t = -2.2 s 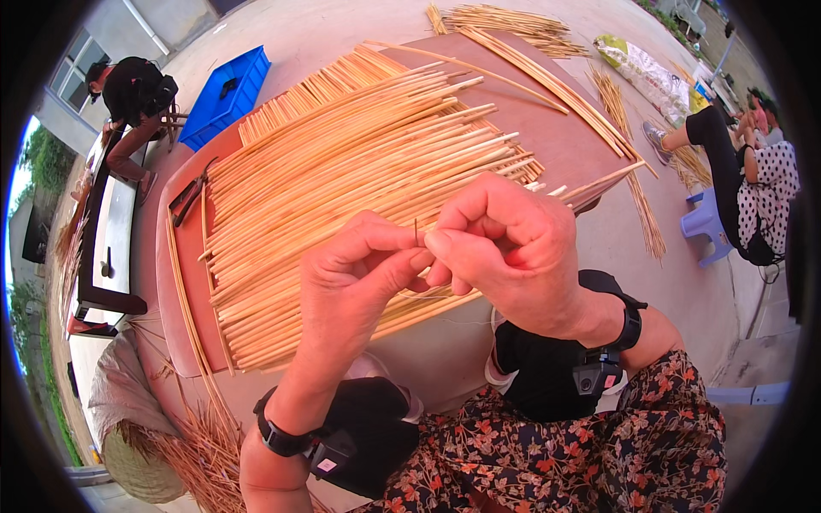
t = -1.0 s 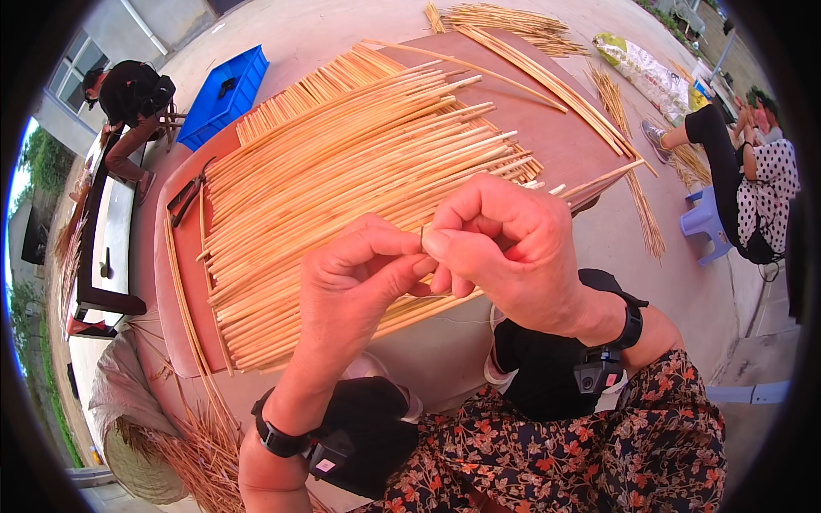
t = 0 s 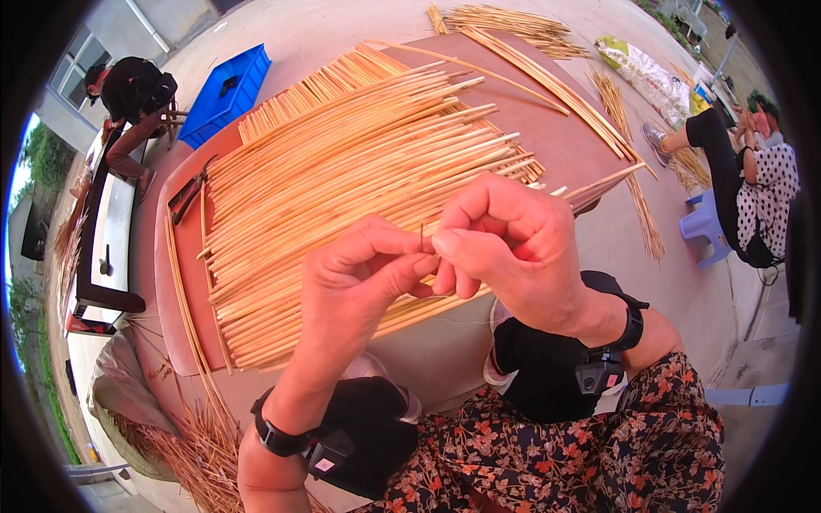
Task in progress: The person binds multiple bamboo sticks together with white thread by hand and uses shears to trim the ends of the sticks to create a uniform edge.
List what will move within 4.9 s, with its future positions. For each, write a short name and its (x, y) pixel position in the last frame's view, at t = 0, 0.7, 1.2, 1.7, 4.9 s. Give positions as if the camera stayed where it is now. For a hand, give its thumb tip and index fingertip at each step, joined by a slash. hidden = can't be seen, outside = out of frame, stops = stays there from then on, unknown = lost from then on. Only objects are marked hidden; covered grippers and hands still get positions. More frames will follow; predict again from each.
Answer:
stitched bamboo stick panel: (361, 212) (361, 212) (361, 212) (361, 212) (405, 252)
sewing needle: (422, 236) (424, 238) (425, 239) (424, 232) (528, 391)

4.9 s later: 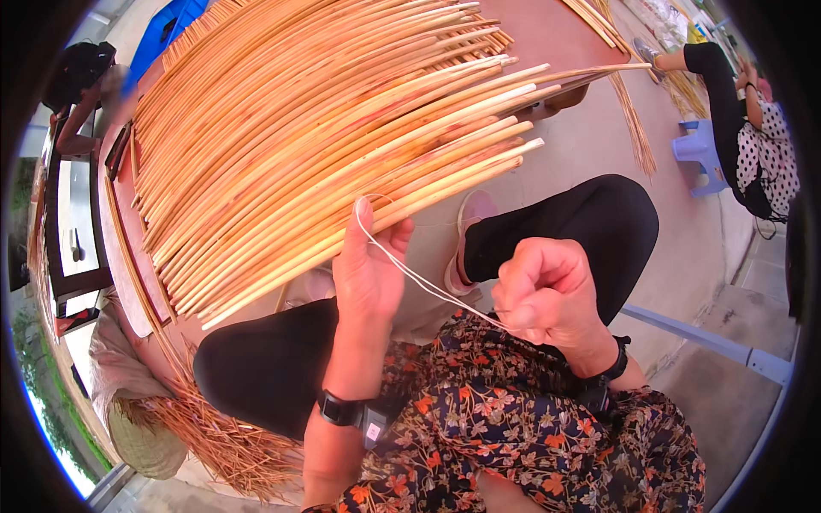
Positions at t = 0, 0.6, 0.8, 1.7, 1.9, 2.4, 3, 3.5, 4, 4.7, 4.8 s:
stitched bamboo stick panel: (327, 141) (315, 145) (315, 147) (310, 152) (311, 153) (311, 155) (307, 159) (307, 159) (303, 157) (312, 147) (307, 149)
white thread: (423, 282) (404, 204) (398, 205) (396, 206) (405, 245) (387, 237) (391, 239) (390, 232) (389, 227) (389, 221) (389, 220)
sewing needle: (498, 322) (424, 214) (412, 212) (410, 215) (413, 217) hidden hidden hidden hidden hidden hidden
left hand: (360, 202)/(362, 183) (371, 209)/(363, 184) (373, 209)/(363, 186) (373, 212)/(361, 189) (373, 210)/(361, 190) (374, 215)/(369, 199) (375, 215)/(362, 195) (375, 215)/(362, 195) (376, 217)/(362, 194) (369, 211)/(359, 188) (366, 214)/(359, 194)
right hand: (490, 295)/(502, 292) (444, 229)/(439, 220) (438, 224)/(428, 213) (440, 231)/(415, 213) (446, 231)/(420, 208) (443, 216)/(421, 205) (440, 219)/(416, 210) (435, 223)/(414, 215) (412, 217)/(418, 207) (396, 224)/(385, 200) (455, 223)/(448, 208)

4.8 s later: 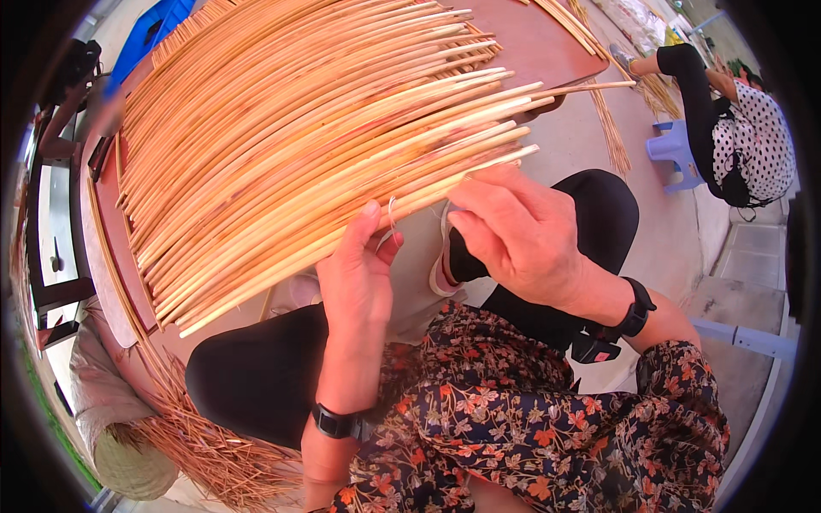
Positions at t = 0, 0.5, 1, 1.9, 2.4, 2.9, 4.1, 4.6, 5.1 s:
stitched bamboo stick panel: (313, 141) (319, 141) (321, 142) (324, 142) (320, 141) (325, 138) (310, 83) (314, 83) (321, 79)
white thread: (391, 215) (387, 219) (383, 222) hidden hidden hidden (344, 165) (348, 167) (358, 165)
left hand: (370, 208)/(360, 189) (365, 205)/(357, 192) (356, 206)/(343, 182) (374, 214)/(357, 190) (394, 222)/(387, 198) (352, 248)/(338, 185) (323, 136)/(307, 134) (328, 139)/(310, 140) (332, 149)/(315, 139)
right hand: (463, 214)/(457, 199) (394, 202)/(391, 163) (432, 194)/(424, 171) (457, 183)/(456, 175) (442, 194)/(440, 185) (438, 180)/(427, 173) (393, 144)/(390, 151) (387, 139)/(373, 132) (388, 140)/(372, 136)

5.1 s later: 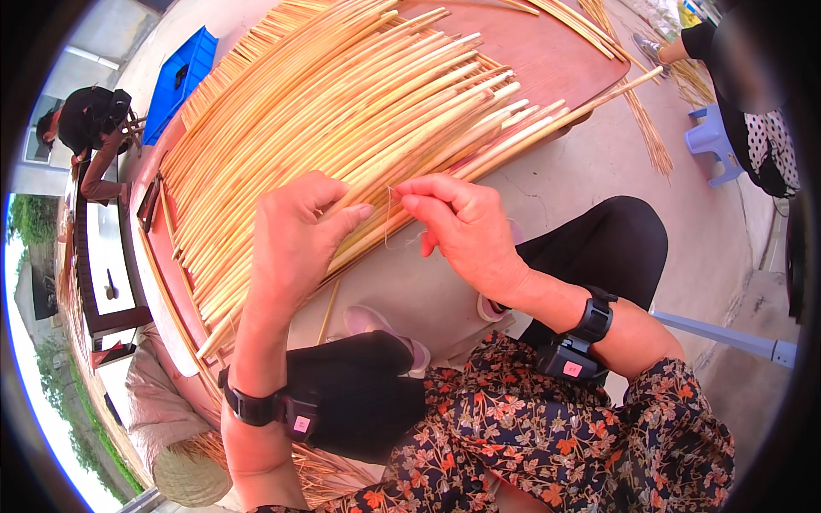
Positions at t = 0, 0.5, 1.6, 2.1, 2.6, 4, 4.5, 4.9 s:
stitched bamboo stick panel: (340, 147) (340, 157) (345, 160) (345, 160) (342, 161) (355, 178) (352, 173) (319, 158)
white thread: (387, 224) (398, 268) hidden hidden (431, 223) (495, 310) (483, 292) (476, 296)
sewing needle: (393, 189) hidden hidden hidden (427, 171) (542, 384) (514, 372) (505, 327)
left hand: (362, 213)/(346, 204) (379, 232)/(384, 214) (389, 235)/(393, 210) (404, 238)/(407, 221) (406, 246)/(409, 232) (431, 239)/(435, 242) (425, 221)/(436, 223) (443, 260)/(453, 255)
right hand: (410, 199)/(397, 194) (419, 207)/(410, 214) (441, 192)/(424, 193) (435, 217)/(434, 203) (431, 210)/(442, 215) (529, 417)/(541, 403) (533, 369)/(542, 363) (503, 309)/(508, 306)

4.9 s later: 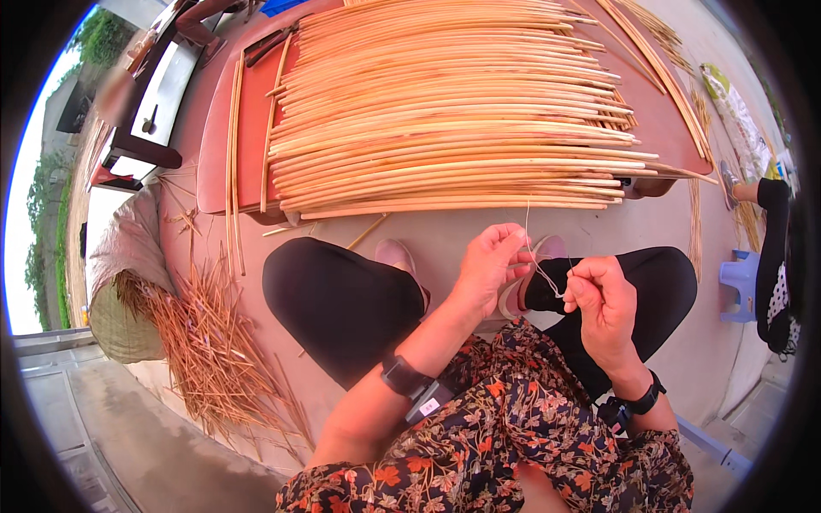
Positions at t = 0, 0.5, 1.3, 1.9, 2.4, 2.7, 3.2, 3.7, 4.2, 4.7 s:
dark metal shears: (269, 44) (269, 44) (270, 33) (278, 39) (236, 30) outside (534, 137) (605, 252) (613, 281) (528, 267)
white thread: (539, 267) (518, 212) hidden hidden hidden hidden (496, 214) (512, 217) (522, 211) (536, 200)
sewing needle: (563, 296) hidden hidden hidden hidden hidden hidden hidden (557, 205) (500, 135)
left hand: (520, 228)/(524, 231) (521, 267)/(528, 243) (505, 264)/(508, 256) (502, 246)/(503, 249) (486, 243)/(484, 241) (473, 236)/(473, 238) (464, 263)/(458, 257) (509, 244)/(497, 249) (534, 223)/(525, 230) (511, 179)/(503, 182)
right hand: (570, 279)/(573, 280) (527, 260)/(532, 253) (261, 58)/(264, 47) (275, 54)/(282, 52) (260, 16)/(263, 10) outside (547, 158)/(534, 149) (601, 264)/(596, 246) (607, 293)/(594, 261) (520, 285)/(510, 283)

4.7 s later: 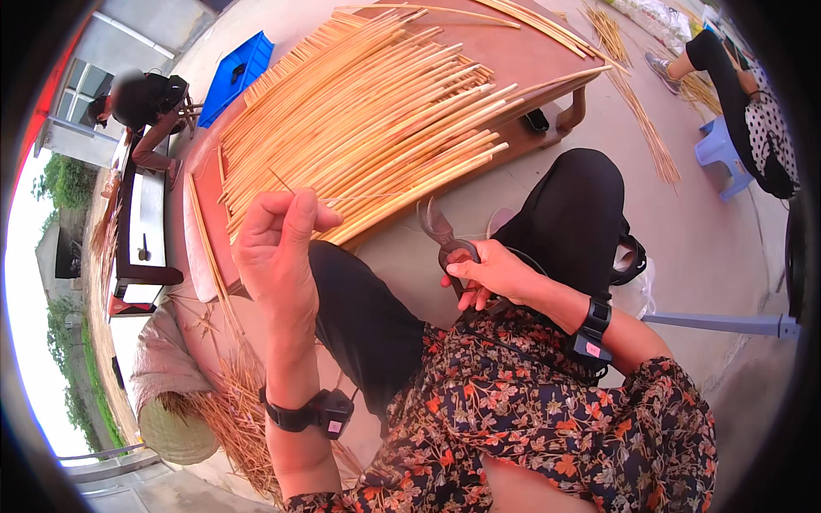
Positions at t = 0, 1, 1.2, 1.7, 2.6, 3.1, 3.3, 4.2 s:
stitched bamboo stick panel: (359, 128) (359, 128) (359, 128) (359, 128) (359, 128) (359, 128) (359, 128) (359, 167)
dark metal shears: (449, 248) (440, 199) (440, 189) (443, 165) (431, 213) (438, 218) (443, 245) (552, 49)
white thread: (359, 198) (356, 236) (375, 237) (372, 222) (376, 256) (369, 261) (369, 253) (369, 253)
sewing needle: (282, 182) (332, 259) (336, 275) (340, 269) hidden hidden hidden hidden
left hand: (303, 201)/(306, 204) (305, 278)/(308, 289) (345, 291)/(346, 302) (337, 286)/(331, 298) (352, 318)/(356, 321) (326, 322)/(333, 318) (302, 317)/(293, 305) (392, 201)/(397, 191)
right hand: (448, 265)/(446, 268) (444, 221)/(444, 222) (446, 206)/(445, 211) (451, 183)/(447, 190) (445, 232)/(446, 220) (458, 237)/(460, 225) (473, 250)/(472, 236) (543, 52)/(555, 62)

